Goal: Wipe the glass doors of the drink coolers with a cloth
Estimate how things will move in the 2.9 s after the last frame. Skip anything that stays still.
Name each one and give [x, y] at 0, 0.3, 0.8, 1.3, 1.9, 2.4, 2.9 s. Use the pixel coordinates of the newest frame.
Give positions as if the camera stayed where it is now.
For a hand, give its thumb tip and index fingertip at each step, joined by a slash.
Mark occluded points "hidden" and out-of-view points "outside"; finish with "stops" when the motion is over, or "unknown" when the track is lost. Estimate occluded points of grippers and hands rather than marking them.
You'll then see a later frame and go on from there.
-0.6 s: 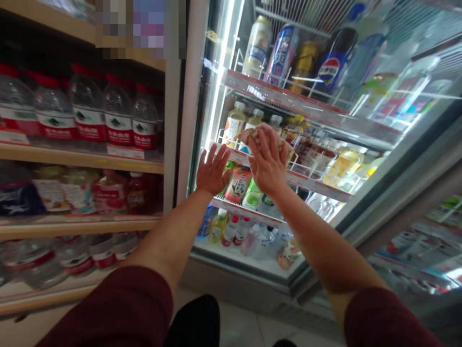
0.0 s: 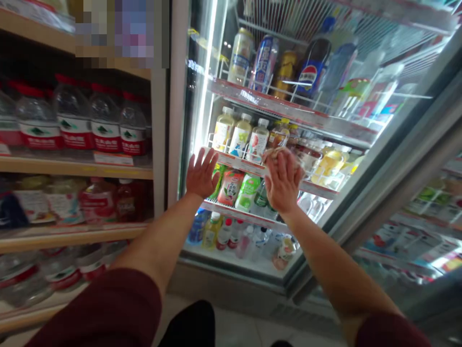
floral patterned cloth: [283, 163] [292, 179] [255, 192] [250, 200] [179, 302] [172, 312] [167, 304]
yellow-capped bottle of orange liquid: hidden hidden hidden hidden hidden [149, 304] [150, 270]
left hand: [219, 174]/[218, 154] [219, 173]/[217, 154] [219, 173]/[218, 154] [221, 174]/[220, 154] [150, 282]/[158, 272] [147, 302]/[144, 297] [149, 272]/[155, 264]
right hand: [263, 182]/[261, 163] [272, 196]/[272, 180] [254, 201]/[243, 189] [255, 209]/[250, 197] [189, 333]/[180, 309] outside/[168, 340] [159, 303]/[171, 255]

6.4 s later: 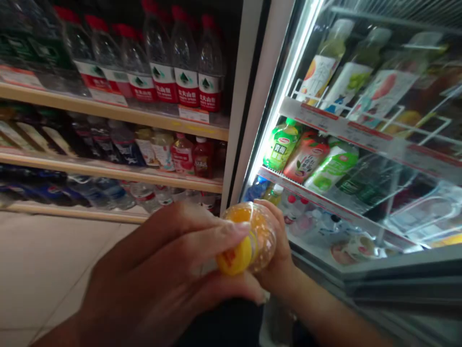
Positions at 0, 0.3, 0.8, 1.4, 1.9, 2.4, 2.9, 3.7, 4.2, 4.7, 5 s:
floral patterned cloth: [248, 265] [248, 265] [248, 265] [243, 269] [388, 137] [347, 97] [389, 61] hidden [460, 14] hidden outside
yellow-capped bottle of orange liquid: [249, 237] [230, 219] [225, 219] [211, 236] [214, 241] hidden hidden hidden hidden hidden hidden
left hand: [232, 287]/[233, 237] [214, 221]/[217, 209] [219, 223]/[226, 195] [205, 233]/[211, 228] [200, 242]/[204, 240] unknown
right hand: [234, 247]/[254, 208] [225, 240]/[226, 208] [222, 243]/[220, 210] [244, 306]/[233, 277] [344, 175]/[354, 152] [319, 143]/[324, 108] [391, 88]/[400, 30] outside [433, 54]/outside outside outside

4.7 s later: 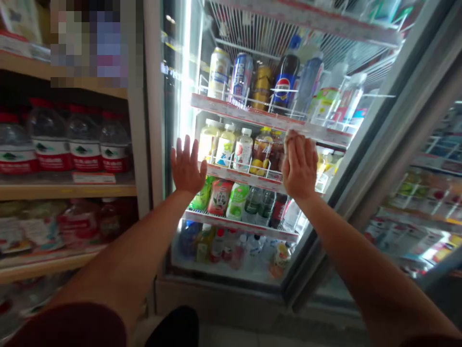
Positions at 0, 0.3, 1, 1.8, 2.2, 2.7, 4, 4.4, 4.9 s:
floral patterned cloth: [297, 143] [317, 160] [263, 188] [221, 167] [211, 166] [190, 145] [197, 201] [200, 156] [256, 172]
left hand: [205, 162]/[196, 141] [205, 163]/[195, 141] [205, 163]/[196, 141] [228, 194]/[223, 167] [213, 181]/[216, 165] [208, 176]/[202, 155] [191, 222]/[206, 218] [210, 186]/[217, 171] [239, 177]/[255, 172]
right hand: [275, 171]/[272, 152] [295, 185]/[294, 168] [266, 196]/[263, 181] [234, 181]/[232, 158] [267, 196]/[269, 180] stops

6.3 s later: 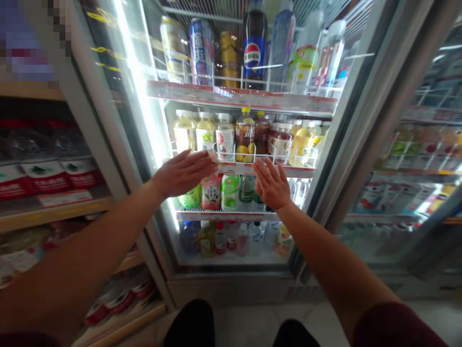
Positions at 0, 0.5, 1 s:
floral patterned cloth: [207, 160] [204, 135] [235, 189]
left hand: [199, 172]/[210, 163] [219, 171]/[230, 156] [217, 185]/[230, 179]

